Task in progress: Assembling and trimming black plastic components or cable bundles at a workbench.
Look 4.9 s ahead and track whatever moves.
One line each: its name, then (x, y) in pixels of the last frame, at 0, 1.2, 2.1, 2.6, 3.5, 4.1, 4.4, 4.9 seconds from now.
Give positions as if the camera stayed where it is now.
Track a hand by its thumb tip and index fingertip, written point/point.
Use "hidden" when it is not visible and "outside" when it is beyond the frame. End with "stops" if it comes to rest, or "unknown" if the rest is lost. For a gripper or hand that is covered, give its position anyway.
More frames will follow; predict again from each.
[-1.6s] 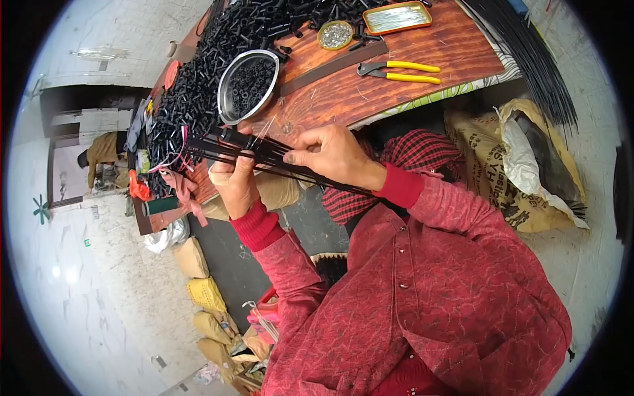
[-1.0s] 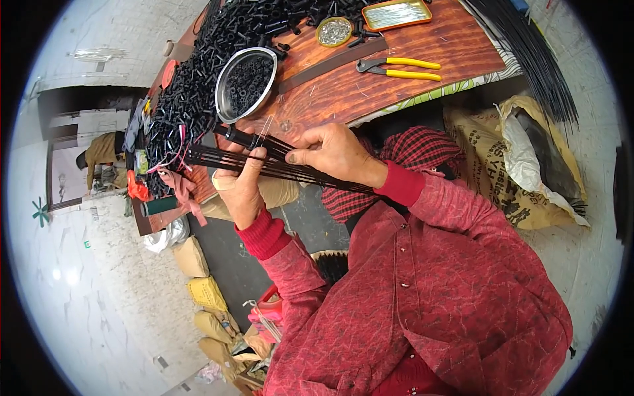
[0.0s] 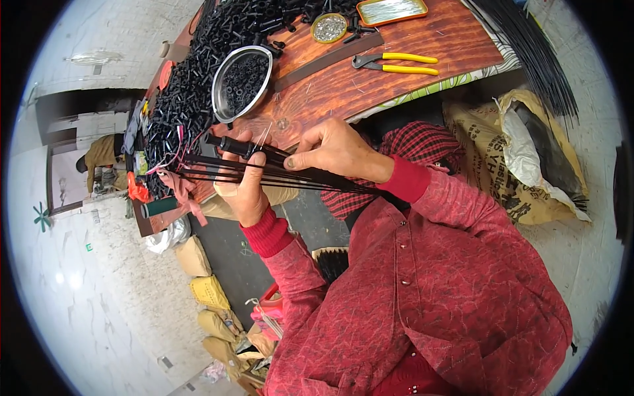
black umbrella rib bundle: (277, 168) (283, 165) (283, 169) (285, 170) (288, 165) (294, 162) (295, 161) (299, 155)
left hand: (261, 155)/(239, 134) (272, 154)/(256, 129) (271, 154)/(257, 134) (277, 156)/(260, 138) (277, 153)/(260, 132) (283, 147)/(268, 127) (283, 146)/(267, 125) (281, 137)/(266, 119)
right hand: (291, 165)/(303, 160) (296, 161)/(305, 154) (290, 163)/(303, 151) (291, 158)/(307, 151) (296, 156)/(305, 145) (291, 141)/(307, 134) (299, 140)/(311, 134) (302, 143)/(307, 136)

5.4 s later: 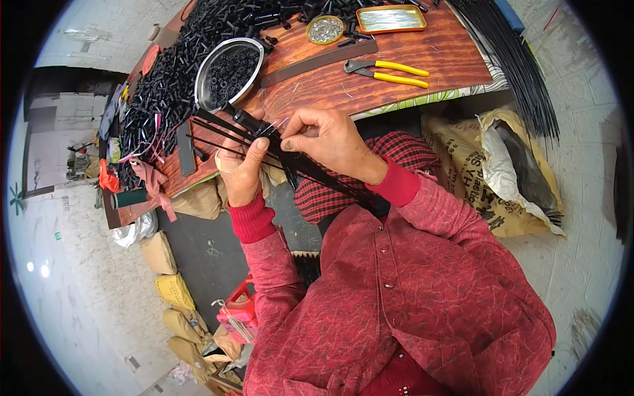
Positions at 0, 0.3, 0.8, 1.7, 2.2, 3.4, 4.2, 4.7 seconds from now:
black umbrella rib bundle: (282, 155) (285, 155) (287, 160) (270, 159) (270, 166) (272, 167) (277, 166) (284, 159)
left hand: (267, 138)/(253, 114) (272, 141)/(255, 112) (282, 138)/(265, 113) (265, 150)/(251, 116) (262, 158)/(246, 129) (261, 165)/(248, 132) (268, 156)/(256, 130) (275, 149)/(260, 122)
right hand: (287, 144)/(291, 138) (292, 143)/(296, 134) (290, 146)/(297, 139) (281, 157)/(280, 143) (285, 154)/(267, 177) (282, 151)/(263, 170) (280, 150)/(270, 167) (288, 143)/(289, 136)

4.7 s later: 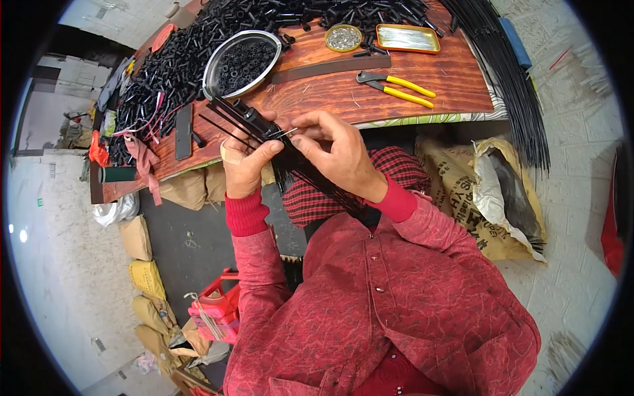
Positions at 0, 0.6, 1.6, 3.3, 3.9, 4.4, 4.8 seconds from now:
black umbrella rib bundle: (287, 154) (287, 157) (291, 159) (280, 165) (283, 170) (280, 160) (279, 167)
left hand: (280, 143)/(269, 115) (285, 135)/(273, 113) (290, 140)/(277, 118) (266, 159)/(261, 131) (277, 160)/(272, 130) (267, 149)/(255, 118) (266, 151)/(257, 124)
right hand: (295, 139)/(296, 133) (292, 133)/(297, 129) (300, 139)/(303, 136) (282, 149)/(288, 151) (283, 149)/(289, 150) (280, 147)/(288, 144) (280, 153)/(290, 147)

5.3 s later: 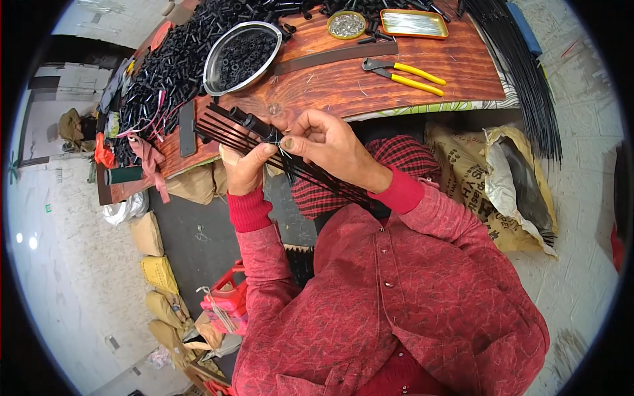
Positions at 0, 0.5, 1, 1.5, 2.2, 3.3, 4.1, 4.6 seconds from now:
black umbrella rib bundle: (284, 159) (262, 166) (239, 180) (247, 194) (255, 178) (255, 173) stops
left hand: (274, 147)/(263, 120) (243, 149)/(234, 133) (212, 164)/(203, 151) (220, 181)/(208, 162) (235, 162)/(220, 147) (235, 154)/(225, 140) (230, 149)/(228, 137) (229, 150)/(223, 139)
right hand: (286, 142)/(295, 139) (258, 146)/(266, 144) (233, 165)/(242, 165) (242, 180)/(253, 180) (265, 176)/(274, 165) (256, 158)/(262, 150) (256, 154)/(261, 139) (255, 153)/(252, 144)

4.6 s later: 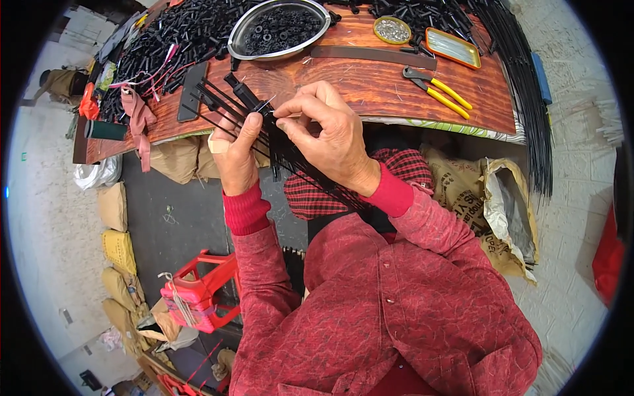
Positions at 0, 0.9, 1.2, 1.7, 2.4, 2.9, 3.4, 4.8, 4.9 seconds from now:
left hand: (254, 115)/(248, 103) (262, 126)/(256, 108) (261, 125)/(260, 109) (264, 129)/(259, 113) (246, 122)/(244, 111) (260, 128)/(251, 111) (260, 124)/(251, 108) (260, 137)/(255, 114) (263, 136)/(258, 113)
right hand: (286, 126)/(288, 114) (286, 130)/(286, 121) (286, 130)/(293, 118) (284, 126)/(287, 115) (267, 122)/(269, 114) (278, 125)/(280, 114) (292, 142)/(290, 134) (295, 159)/(300, 151) (297, 159)/(301, 151)

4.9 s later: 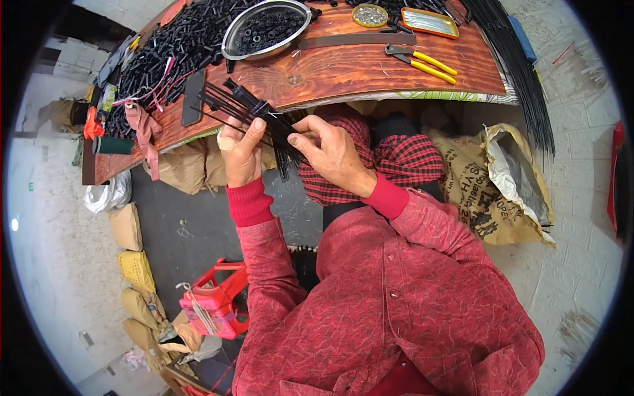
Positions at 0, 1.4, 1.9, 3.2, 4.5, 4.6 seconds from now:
black umbrella rib bundle: (278, 133) (321, 127) (299, 158) (275, 148) (268, 157) (271, 168)
left hand: (260, 120)/(253, 102) (295, 101)/(287, 89) (272, 140)/(266, 111) (253, 152)/(253, 123) (184, 127)/(180, 114) (175, 144)/(172, 131)
right hand: (294, 139)/(298, 133) (339, 126)/(333, 129) (316, 167)/(319, 153) (314, 167)/(294, 145) (351, 145)/(340, 165) (356, 145)/(344, 166)

